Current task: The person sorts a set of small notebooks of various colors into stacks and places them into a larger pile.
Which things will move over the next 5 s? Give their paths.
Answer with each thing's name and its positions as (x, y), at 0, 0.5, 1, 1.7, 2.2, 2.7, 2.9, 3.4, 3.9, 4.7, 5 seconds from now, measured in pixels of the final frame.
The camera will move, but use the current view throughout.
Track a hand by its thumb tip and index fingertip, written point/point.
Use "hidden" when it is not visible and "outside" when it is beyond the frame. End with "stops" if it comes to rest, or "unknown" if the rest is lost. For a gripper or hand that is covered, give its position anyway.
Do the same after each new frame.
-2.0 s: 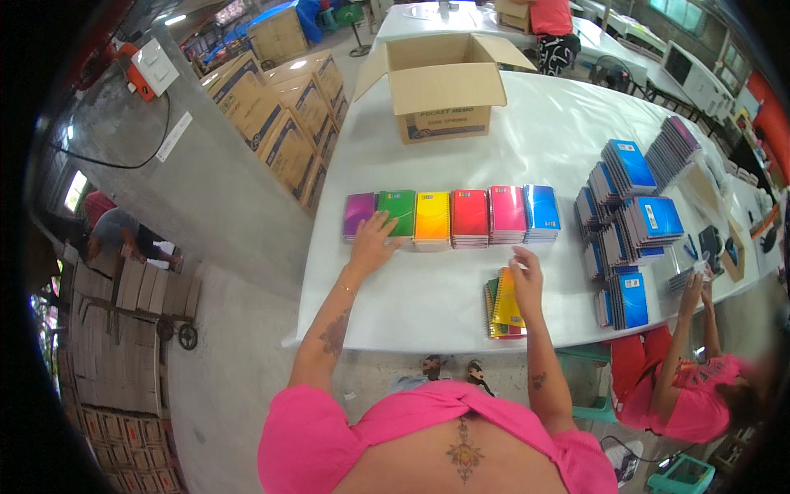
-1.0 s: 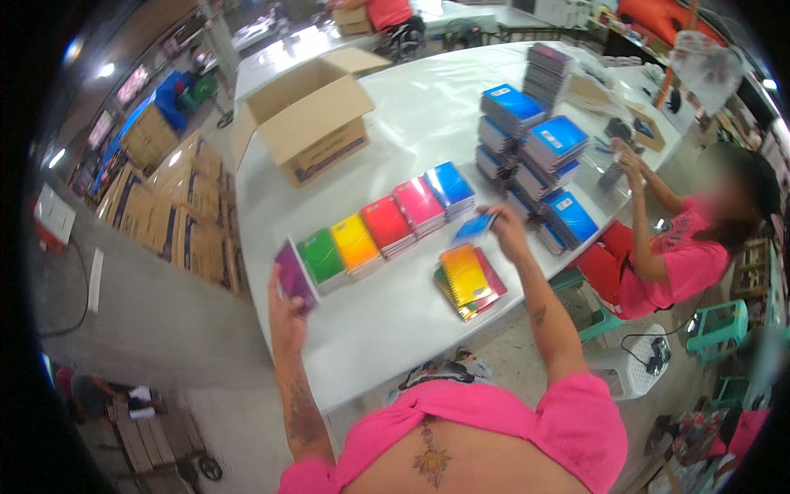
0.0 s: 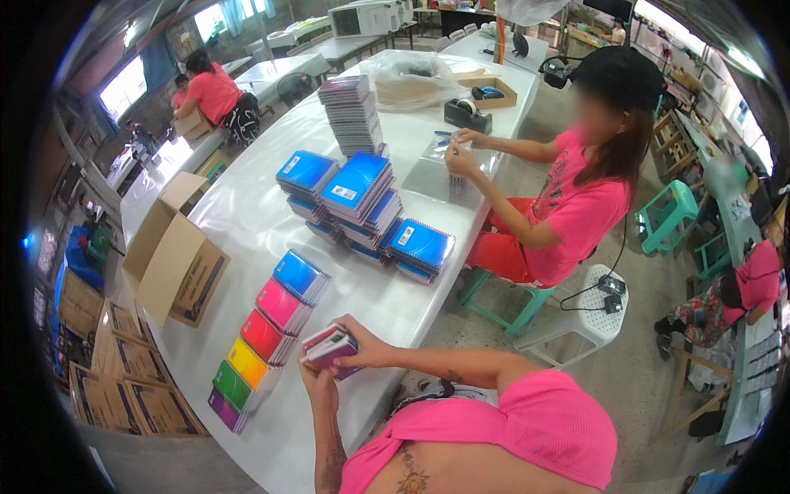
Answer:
stack of mixed-color notebooks: (331, 351) (345, 356) (357, 349) (341, 358) (353, 354) (356, 349) (381, 324) (422, 234) (418, 242) stops
stack of mixed-color notebooks: hidden hidden hidden hidden hidden hidden hidden hidden hidden (349, 335) (348, 357)
pink notebook: (278, 304) (278, 304) (278, 304) (278, 304) (278, 304) (278, 304) (278, 304) (278, 304) (278, 304) (319, 350) (354, 371)
left hand: (335, 367)/(308, 343) (359, 374)/(336, 354) (379, 357)/(338, 327) (295, 351)/(313, 336) (336, 323)/(312, 302) (367, 366)/(339, 340) (391, 344)/(361, 317) (413, 265)/(415, 252) (381, 294)/(362, 269) (309, 345)/(298, 336) (336, 343)/(327, 347)
right hand: (336, 363)/(333, 325) (354, 375)/(348, 333) (355, 373)/(347, 339) (356, 379)/(347, 343) (355, 378)/(348, 343) (357, 372)/(352, 335) (404, 309)/(392, 312) (433, 205)/(430, 203) (443, 210)/(447, 196) (370, 351)/(357, 334) (370, 357)/(357, 344)

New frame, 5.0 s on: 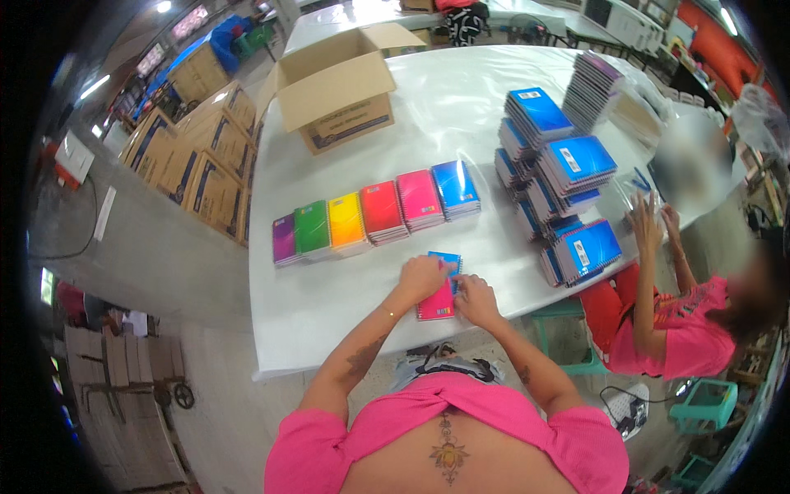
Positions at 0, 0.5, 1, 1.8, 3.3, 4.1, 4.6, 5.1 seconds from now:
red notebook: (381, 207) (380, 205) (443, 283) (447, 282) hidden hidden hidden hidden
green notebook: (312, 227) (310, 224) (417, 299) (392, 317) (392, 317) (392, 317) (392, 317) hidden
yellow notebook: (346, 219) (346, 219) (346, 219) (366, 257) (413, 297) (413, 297) (413, 297) hidden
pink notebook: (418, 195) (418, 195) (418, 195) (413, 193) (411, 280) (411, 280) hidden hidden
red notebook: hidden hidden (377, 210) (377, 210) (377, 210) (382, 207) (436, 290) hidden
green notebook: hidden hidden (304, 228) (304, 228) (304, 228) (311, 224) (358, 228) (433, 289)
left hand: (442, 265)/(429, 261) (313, 247)/(310, 227) (420, 265)/(412, 271) (337, 219)/(340, 230) (409, 264)/(405, 253) (310, 244)/(310, 233) (365, 268)/(369, 250) (267, 248)/(253, 249)
right hand: (455, 299)/(455, 279) (398, 228)/(382, 214) (453, 277)/(453, 259) (436, 210)/(427, 200) (444, 240)/(442, 229) (384, 233)/(372, 217) (452, 264)/(441, 258) (454, 261)/(450, 252)

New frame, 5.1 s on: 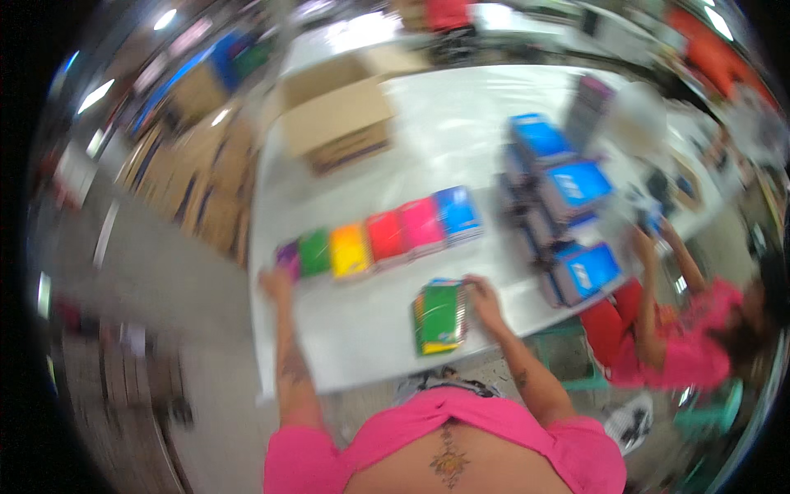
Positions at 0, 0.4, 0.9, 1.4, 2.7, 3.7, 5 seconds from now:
stack of mixed-color notebooks: (441, 316) (438, 316) (447, 321) (445, 301) (480, 313) (601, 273) (605, 262)
purple notebook: (288, 259) (280, 256) (454, 321) (449, 327) hidden hidden hidden
left hand: (278, 270)/(264, 271) (274, 252)/(265, 257) (446, 308)/(453, 280) (433, 304)/(432, 285) (484, 338)/(479, 285) (574, 265)/(573, 262) (436, 254)/(429, 229)
right hand: (461, 287)/(457, 278) (455, 296)/(468, 281) (463, 294)/(463, 291) (437, 311)/(456, 277) (457, 331)/(473, 300) (620, 291)/(612, 284) (471, 231)/(482, 220)

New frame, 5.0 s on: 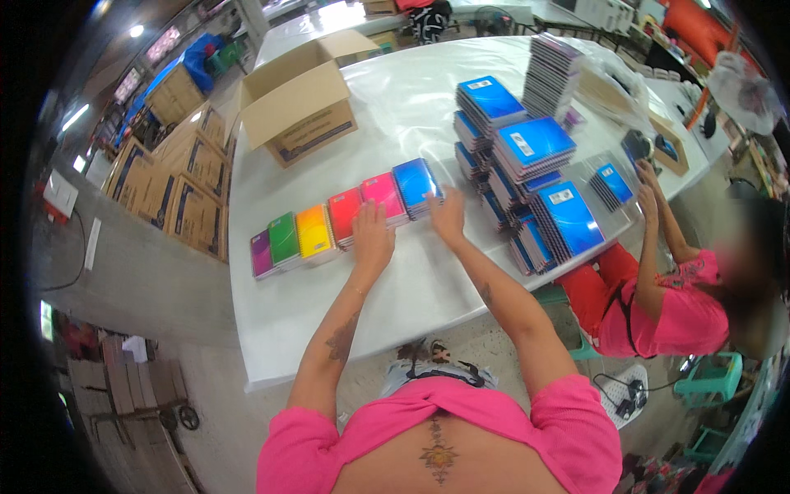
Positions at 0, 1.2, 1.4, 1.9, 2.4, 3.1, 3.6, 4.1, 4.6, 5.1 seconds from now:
stack of mixed-color notebooks: (417, 183) (395, 293) stops
pink notebook: (383, 195) (372, 201) (371, 195) (395, 280) (399, 261) (396, 261) (396, 261) hidden hidden hidden
yellow notebook: (314, 231) (314, 231) (314, 231) (313, 236) (403, 289) (397, 292) (397, 292) hidden hidden hidden
red notebook: (344, 212) (344, 212) (344, 212) (344, 212) (344, 212) (434, 271) (456, 263) (410, 274) (395, 293) (395, 293)
green notebook: (284, 237) (284, 237) (284, 237) (284, 237) (284, 237) (279, 241) (380, 250) hidden hidden hidden
yellow notebook: hidden hidden hidden hidden (307, 237) (307, 237) (307, 237) (307, 237) (317, 241) (422, 272)
left hand: (388, 230)/(377, 206) (359, 244)/(347, 230) (352, 221)/(340, 203) (316, 262)/(311, 245) (399, 306)/(398, 289) (312, 260)/(304, 242) (361, 283)/(366, 265) (402, 289)/(394, 267) (347, 265)/(346, 249) (289, 264)/(290, 245)
right hand: (422, 202)/(432, 189) (389, 223)/(378, 212) (390, 215)/(385, 203) (407, 309)/(401, 297) (428, 291)/(426, 269) (435, 262)/(438, 253) (464, 257)/(466, 244) (434, 261)/(432, 245) (387, 257)/(385, 248) (436, 261)/(440, 248)

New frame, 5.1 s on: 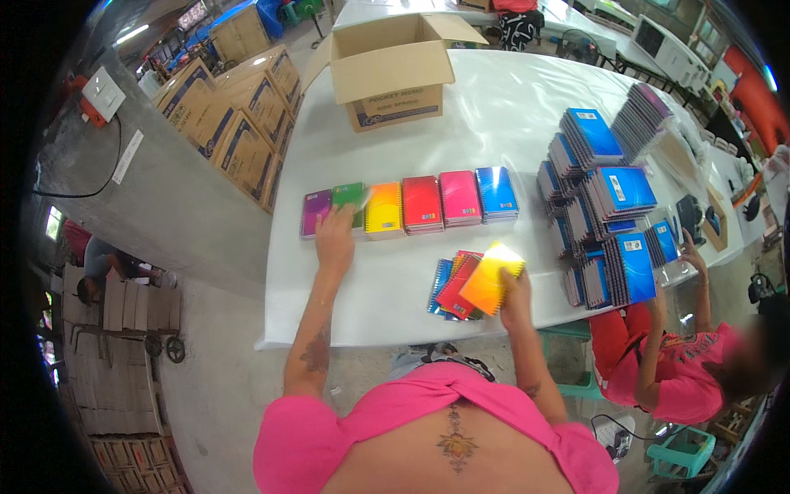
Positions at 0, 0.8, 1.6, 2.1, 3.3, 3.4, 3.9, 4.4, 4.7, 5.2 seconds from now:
stack of mixed-color notebooks: (458, 289) (455, 283) (458, 283) (460, 283) (471, 287) (473, 287) (472, 298) (499, 281) (487, 285) (503, 288)
green notebook: (348, 201) (455, 280) (458, 281) hidden hidden hidden hidden hidden hidden hidden
purple notebook: (315, 211) (315, 211) (369, 165) (458, 279) hidden hidden hidden (499, 291) hidden hidden
left hand: (353, 227)/(360, 208) (432, 267)/(419, 248) (362, 200)/(357, 186) (450, 273)/(445, 246) (462, 311)/(457, 270) (460, 306)/(459, 260) (482, 257)/(478, 247) (462, 274)/(466, 254) (482, 305)/(477, 264) (495, 313)/(509, 261)
right hand: (505, 270)/(510, 258) (474, 276)/(485, 261) (489, 272)/(487, 265) (478, 266)/(477, 265) (457, 310)/(482, 266) (459, 310)/(484, 265) (458, 313)/(488, 282) (509, 286)/(522, 265) (475, 302)/(503, 268) (477, 302)/(499, 269)

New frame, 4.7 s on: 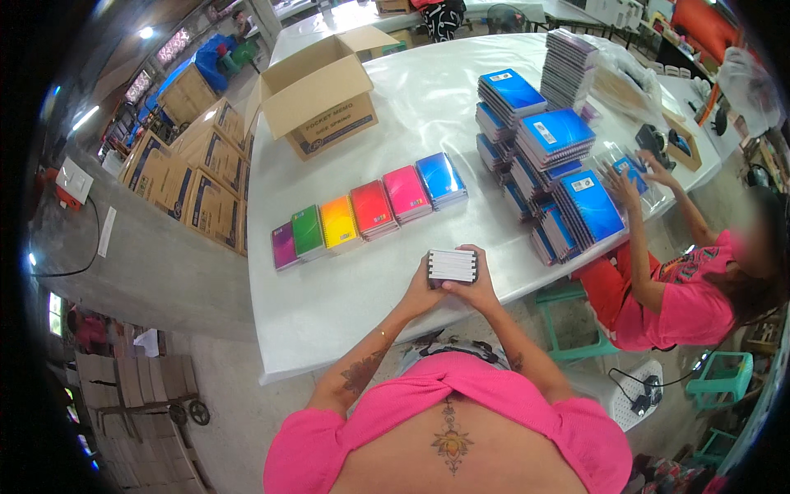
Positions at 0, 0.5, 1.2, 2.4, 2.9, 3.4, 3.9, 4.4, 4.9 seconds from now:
stack of mixed-color notebooks: (452, 267) (467, 266) (563, 278) (603, 192) stops
pair of blue notebooks: (439, 175) (439, 175) (439, 175) (439, 175) (444, 172) (422, 281) (407, 283) stops
green notebook: (306, 230) (306, 230) (306, 230) (306, 230) (306, 230) (306, 230) (313, 228) (429, 290) (427, 282)
left hand: (454, 288)/(440, 251) (467, 292)/(464, 238) (515, 307)/(532, 273) (464, 224)/(451, 205) (420, 215)/(412, 192) (426, 291)/(402, 274) (313, 243)/(297, 246) (430, 275)/(441, 254) (360, 234)/(339, 215)
right hand: (443, 286)/(463, 247) (448, 286)/(462, 249) (611, 268)/(587, 251) (584, 225)/(581, 198) (457, 182)/(470, 175) (422, 238)/(417, 212) (410, 248)/(405, 232) (460, 232)/(458, 223) (439, 247)/(436, 237)

